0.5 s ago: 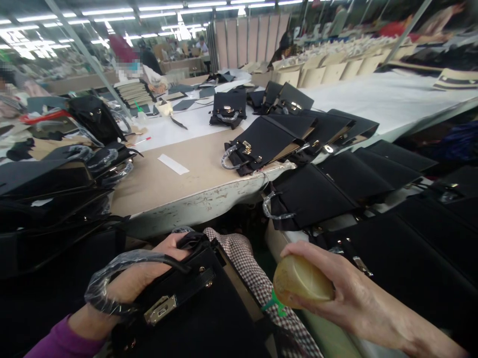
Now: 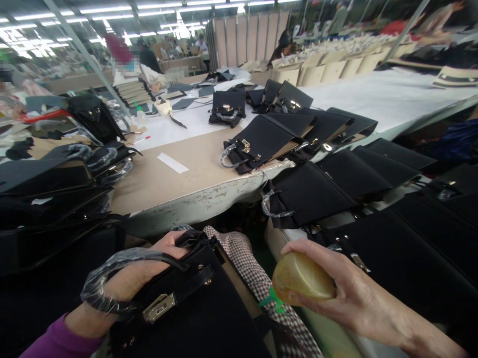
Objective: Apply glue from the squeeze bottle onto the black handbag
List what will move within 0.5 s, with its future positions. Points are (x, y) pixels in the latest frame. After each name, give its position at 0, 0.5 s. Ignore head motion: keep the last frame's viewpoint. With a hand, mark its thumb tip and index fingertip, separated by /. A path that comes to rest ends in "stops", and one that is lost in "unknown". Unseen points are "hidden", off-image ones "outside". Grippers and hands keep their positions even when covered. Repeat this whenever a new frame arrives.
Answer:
right hand: (286, 287)/(280, 256) (293, 277)/(284, 253)

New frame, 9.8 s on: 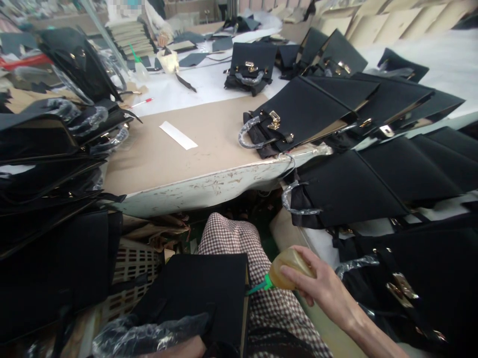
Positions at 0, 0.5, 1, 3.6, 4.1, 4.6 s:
yellow glue squeeze bottle with green nozzle: (287, 271) (288, 282) (297, 315) hidden hidden (291, 330)
black handbag with plastic-wrapped handles: hidden hidden (189, 326) (188, 279) (196, 257) (196, 328)
right hand: (282, 262)/(285, 252) (281, 273)/(279, 268) (291, 301)/(279, 286) unknown

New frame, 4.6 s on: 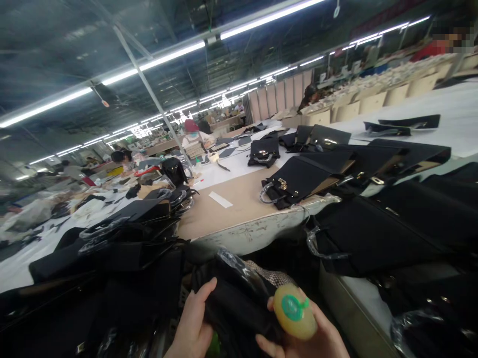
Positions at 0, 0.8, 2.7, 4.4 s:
yellow glue squeeze bottle with green nozzle: (295, 311) (291, 291) (300, 297) (300, 259)
black handbag with plastic-wrapped handles: (239, 303) (243, 300) (248, 284) (227, 286)
right hand: (297, 291)/(281, 293) (292, 272)/(279, 274) (301, 273)/(281, 284) (296, 249)/(300, 236)

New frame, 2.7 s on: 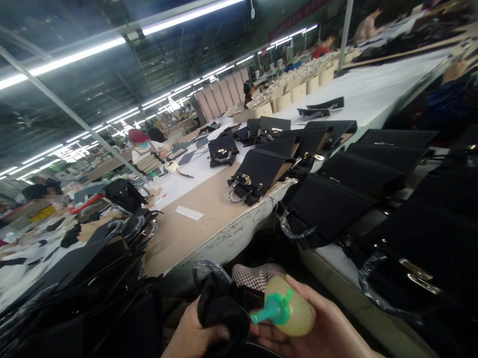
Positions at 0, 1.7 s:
yellow glue squeeze bottle with green nozzle: (288, 307) (278, 264)
black handbag with plastic-wrapped handles: (233, 318) (214, 319)
right hand: (283, 277)/(267, 299) (271, 257)/(272, 234)

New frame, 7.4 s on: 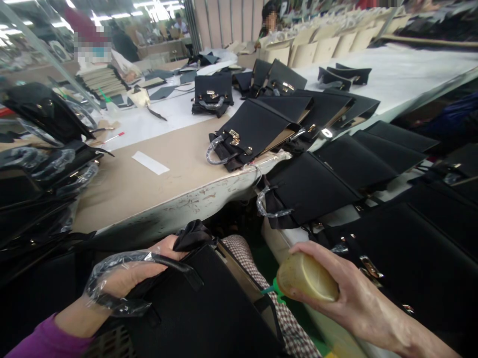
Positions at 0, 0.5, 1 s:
yellow glue squeeze bottle with green nozzle: (305, 279) (296, 277) (311, 268)
black handbag with plastic-wrapped handles: hidden (205, 312) (196, 296)
right hand: (291, 285)/(289, 256) (284, 284)/(280, 260) (300, 261)/(298, 246)

